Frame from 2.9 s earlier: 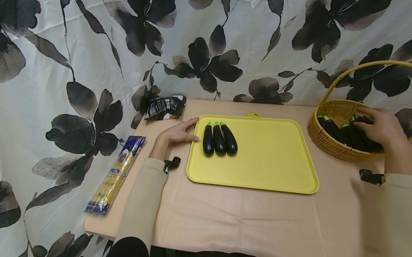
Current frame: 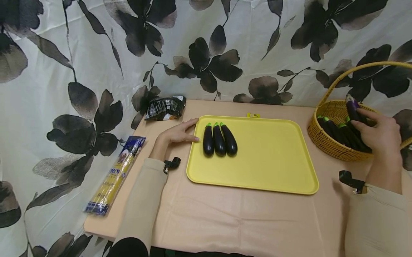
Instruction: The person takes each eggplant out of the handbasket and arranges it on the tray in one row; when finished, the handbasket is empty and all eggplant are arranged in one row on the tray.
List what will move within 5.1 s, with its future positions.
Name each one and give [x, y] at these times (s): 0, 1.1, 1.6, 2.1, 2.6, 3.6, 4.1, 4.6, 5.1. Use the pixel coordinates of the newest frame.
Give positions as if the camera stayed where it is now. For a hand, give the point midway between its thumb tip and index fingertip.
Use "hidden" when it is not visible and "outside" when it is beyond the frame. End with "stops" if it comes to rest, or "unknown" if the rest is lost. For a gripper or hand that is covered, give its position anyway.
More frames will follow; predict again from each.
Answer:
eggplant with purple stem: [356, 114] [314, 112] [301, 115] [287, 122] [273, 128] [255, 138] [250, 140] [245, 141] [242, 142]
right hand: [362, 112] [318, 111] [301, 113] [284, 120] [270, 129] [251, 140] [246, 138] [242, 139] [239, 140]

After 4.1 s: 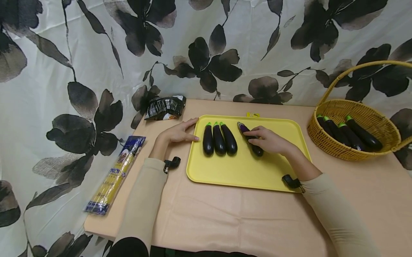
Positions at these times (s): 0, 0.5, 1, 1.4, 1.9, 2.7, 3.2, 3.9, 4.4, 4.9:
eggplant with purple stem: [250, 139] [245, 140] [242, 141] stops
right hand: [246, 137] [242, 138] [239, 139] [237, 140] [240, 137] [283, 113] [302, 107] [326, 107] [337, 110] [349, 116]

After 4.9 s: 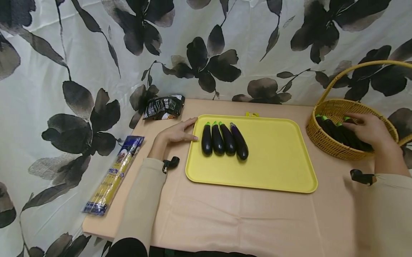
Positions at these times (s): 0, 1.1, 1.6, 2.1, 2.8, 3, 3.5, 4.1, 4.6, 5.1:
eggplant with green stem: [359, 128] hidden hidden [358, 124] [350, 110] [347, 107] [336, 110] [320, 110] [300, 114] [288, 115]

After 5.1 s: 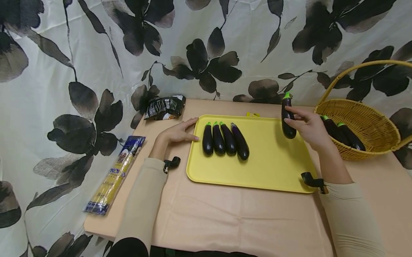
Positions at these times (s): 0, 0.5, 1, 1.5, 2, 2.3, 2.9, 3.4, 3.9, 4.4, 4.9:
eggplant with green stem: [288, 116] [272, 121] [262, 126] [256, 137] [254, 138] stops
right hand: [286, 112] [268, 119] [258, 123] [251, 134] [249, 136] [248, 136] [247, 136] [246, 136] [247, 135] [261, 121] [294, 103]

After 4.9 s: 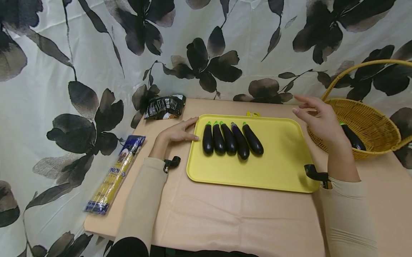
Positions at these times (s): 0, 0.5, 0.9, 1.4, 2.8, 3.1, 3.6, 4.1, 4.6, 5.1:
eggplant with green stem: [353, 138] [353, 138] [353, 138] [353, 138] [352, 137] [352, 136] [354, 134] [350, 118] [333, 109] [314, 111]
right hand: [295, 102] [319, 103] [333, 109] [344, 116] [347, 128] [348, 126] [353, 120] [349, 103] [333, 98] [311, 103]

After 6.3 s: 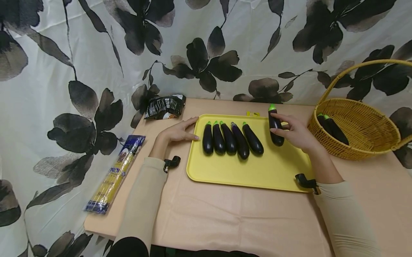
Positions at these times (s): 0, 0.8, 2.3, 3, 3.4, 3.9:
eggplant with green stem: [276, 126] [268, 135] [264, 137] stops
right hand: [271, 121] [262, 131] [258, 133] [273, 119] [287, 112] [307, 107]

